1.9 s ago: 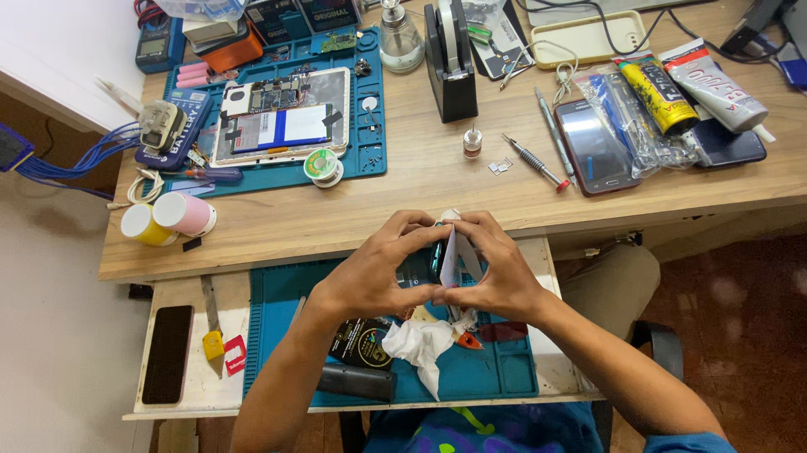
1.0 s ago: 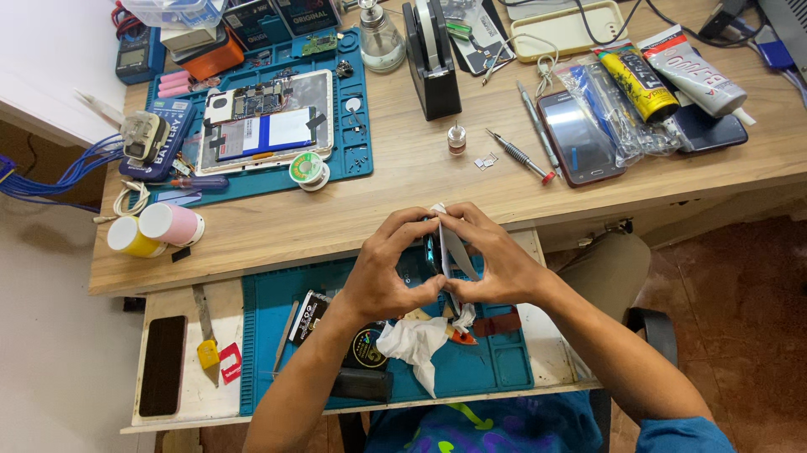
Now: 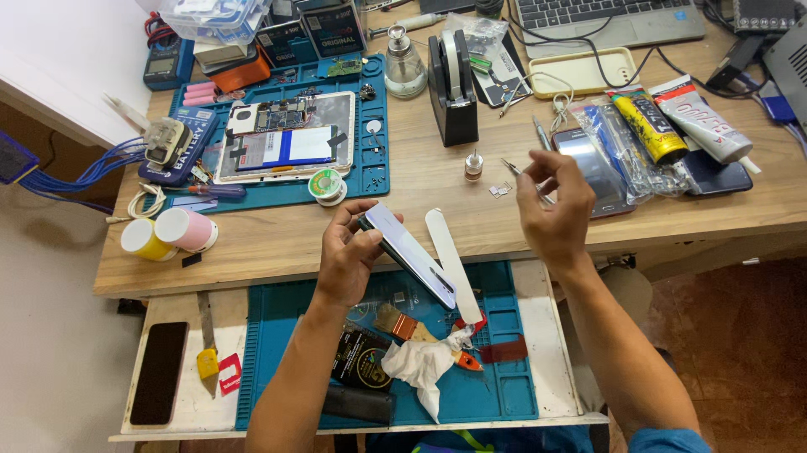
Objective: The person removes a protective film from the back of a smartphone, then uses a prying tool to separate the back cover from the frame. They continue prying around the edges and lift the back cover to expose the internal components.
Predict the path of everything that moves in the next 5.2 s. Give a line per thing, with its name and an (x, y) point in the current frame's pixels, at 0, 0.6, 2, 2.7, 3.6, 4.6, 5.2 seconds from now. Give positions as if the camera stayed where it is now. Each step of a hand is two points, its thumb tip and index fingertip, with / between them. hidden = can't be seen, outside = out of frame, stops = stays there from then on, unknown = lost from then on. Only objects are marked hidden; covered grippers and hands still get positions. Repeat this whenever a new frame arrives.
lavender smartphone: (407, 254) (418, 245) (426, 245) (416, 241) (407, 238) (392, 261) (441, 280)
small needle-tip bottle: (473, 166) (475, 168) hidden (467, 250) (475, 281) (469, 183) (467, 183)
left hand: (378, 234)/(376, 205) (387, 214)/(391, 190) (394, 213)/(401, 191) (383, 210)/(391, 188) (365, 210)/(377, 188) (342, 230)/(375, 188) (423, 251)/(427, 213)
right hand: (519, 174)/(530, 154) (467, 174)/(473, 156) (467, 251)/(446, 246) (445, 269)/(434, 257) (450, 299)/(438, 285) (463, 193)/(478, 160) (426, 275)/(438, 214)

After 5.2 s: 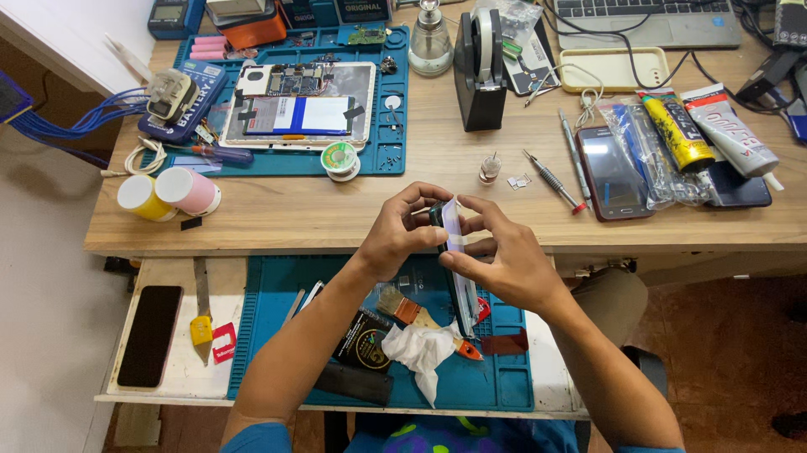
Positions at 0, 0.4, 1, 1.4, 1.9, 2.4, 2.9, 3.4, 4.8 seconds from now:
lavender smartphone: (455, 266) (457, 267) (456, 268) (456, 269) (457, 268) (447, 258) (450, 256) (450, 248) (456, 266)
left hand: (440, 235)/(446, 196) (443, 235)/(448, 198) (437, 235)/(444, 197) (438, 234)/(445, 198) (441, 234)/(446, 198) (438, 228)/(442, 189) (435, 230)/(439, 188) (452, 254)/(457, 206) (473, 313)/(460, 214)
right hand: (444, 259)/(459, 198) (450, 259)/(455, 201) (449, 259)/(453, 202) (451, 258)/(454, 202) (452, 258)/(453, 201) (446, 274)/(462, 194) (452, 273)/(457, 198) (454, 268)/(465, 191) (467, 304)/(488, 200)

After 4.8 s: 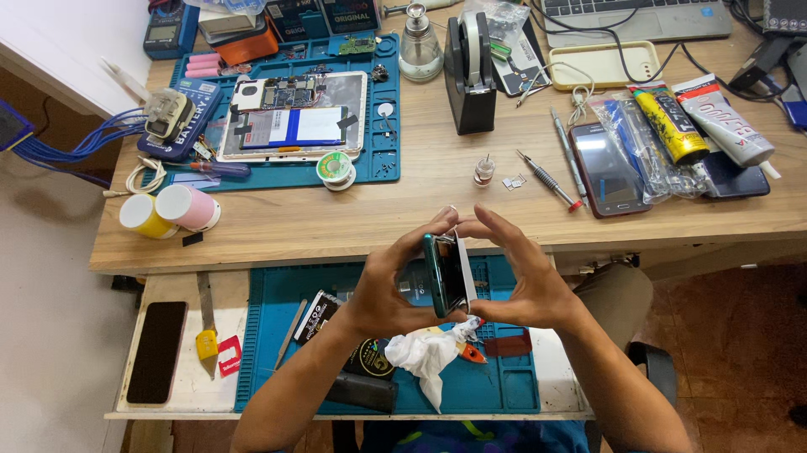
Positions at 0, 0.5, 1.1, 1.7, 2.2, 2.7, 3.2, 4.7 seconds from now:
lavender smartphone: (449, 273) (452, 290) (460, 290) (465, 296) (474, 301) (480, 291) (455, 285) (452, 274)
left hand: (468, 320)/(449, 222) (469, 313)/(457, 246) (462, 303)/(466, 293) (466, 316)/(479, 325) (480, 343)/(486, 337) (453, 322)/(449, 259) (462, 311)/(445, 206) (432, 264)/(441, 217)
right hand: (463, 310)/(478, 206) (467, 302)/(484, 214) (474, 305)/(517, 291) (477, 310)/(541, 339) (490, 295)/(489, 214) (478, 289)/(503, 202) (448, 282)/(459, 211) (439, 251)/(444, 200)

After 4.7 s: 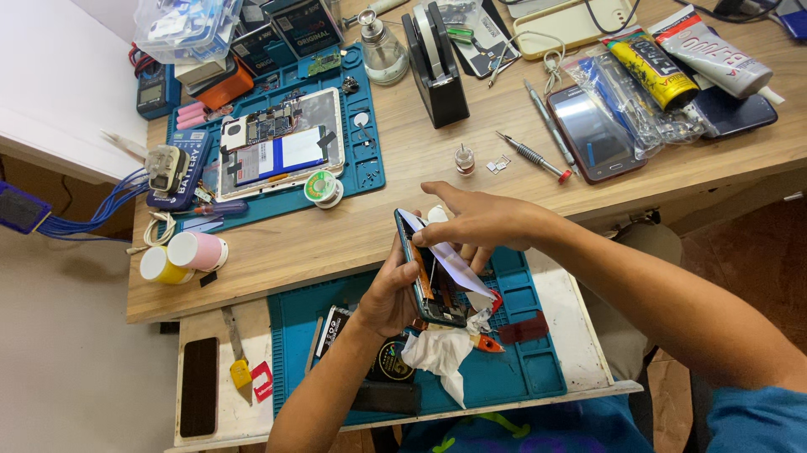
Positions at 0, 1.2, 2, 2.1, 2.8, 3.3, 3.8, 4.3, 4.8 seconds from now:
lavender smartphone: (439, 269) (437, 268) (434, 268) (433, 267) (442, 282) (444, 285) (425, 284) (378, 269) (371, 236)
small needle-tip bottle: (464, 161) (464, 161) (464, 161) (464, 161) (464, 161) (464, 161) (464, 161) (464, 159) (446, 171)
left hand: (416, 264)/(423, 215) (439, 287)/(398, 212) (421, 269)/(407, 213) (425, 278)/(405, 211) (448, 314)/(414, 208) (451, 326)/(412, 213) (435, 307)/(436, 245) (350, 282)/(410, 246) (347, 224)/(413, 224)
right hand: (413, 251)/(420, 198) (435, 252)/(416, 192) (423, 244)/(419, 194) (423, 247)/(421, 189) (441, 280)/(428, 192) (430, 280)/(420, 197) (421, 243)/(438, 171) (457, 173)/(468, 147) (452, 179)/(436, 151)

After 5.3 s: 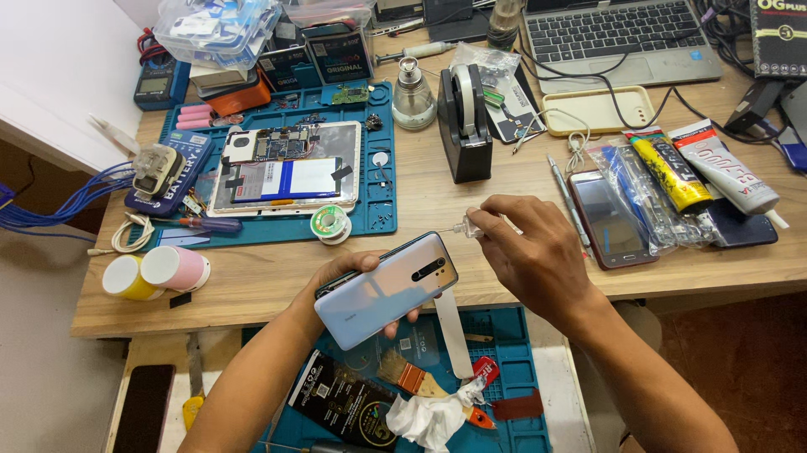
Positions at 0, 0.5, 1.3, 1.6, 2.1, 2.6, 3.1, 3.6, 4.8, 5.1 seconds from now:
lavender smartphone: (386, 289) (377, 272) (372, 268) (372, 267) (370, 265) (368, 262) (369, 259) (370, 258) (375, 265) (380, 264)
small needle-tip bottle: (473, 225) (473, 222) (463, 219) (462, 221) (464, 234) (469, 243) (476, 254) (467, 255) (490, 217) (481, 225)
left hand: (378, 258)/(432, 288) (387, 226)/(424, 280) (374, 230)/(420, 288) (372, 228)/(414, 282) (364, 228)/(419, 286) (365, 228)/(419, 285) (366, 225)/(421, 277) (367, 225)/(424, 272) (371, 226)/(428, 278) (373, 214)/(439, 258)
right hand: (484, 229)/(472, 218) (487, 226)/(469, 215) (478, 223)/(463, 213) (476, 222)/(461, 213) (483, 236)/(465, 231) (490, 247)/(469, 240) (493, 256)/(476, 249) (488, 258)/(467, 251) (492, 227)/(490, 205) (475, 236)/(479, 212)

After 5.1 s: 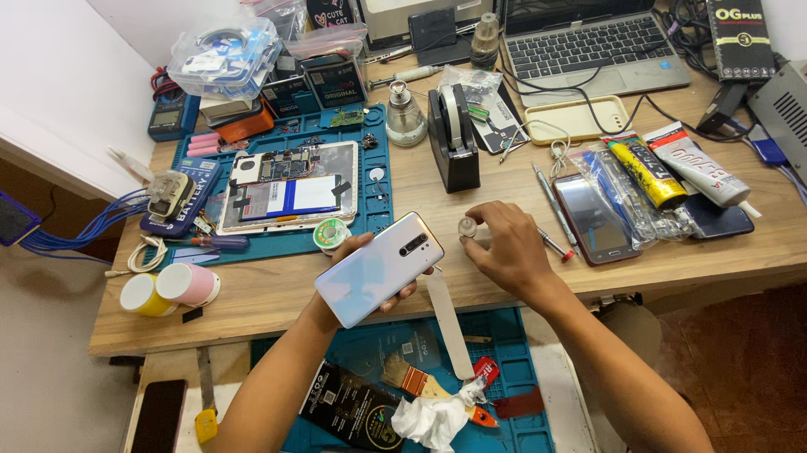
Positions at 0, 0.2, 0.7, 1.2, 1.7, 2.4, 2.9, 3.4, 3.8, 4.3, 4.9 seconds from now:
lavender smartphone: (378, 269) (385, 273) (422, 310) (457, 346) (460, 346) (462, 348) (461, 346) (462, 347) (465, 347) (462, 331) (445, 299)
left hand: (370, 223)/(433, 261) (369, 230)/(432, 256) (408, 311)/(428, 281) (457, 387)/(452, 307) (459, 387)/(452, 308) (460, 389)/(453, 311) (464, 388)/(453, 310) (464, 387)/(451, 311) (467, 392)/(455, 314) (468, 375)/(458, 307) (440, 310)/(441, 270)
right hand: (466, 240)/(468, 217) (465, 241)/(468, 201) (454, 343)/(442, 283) (477, 400)/(466, 318) (482, 396)/(471, 325) (485, 401)/(472, 327) (478, 397)/(470, 328) (466, 389)/(465, 327) (475, 394)/(477, 335) (470, 388)/(465, 305) (444, 326)/(438, 283)

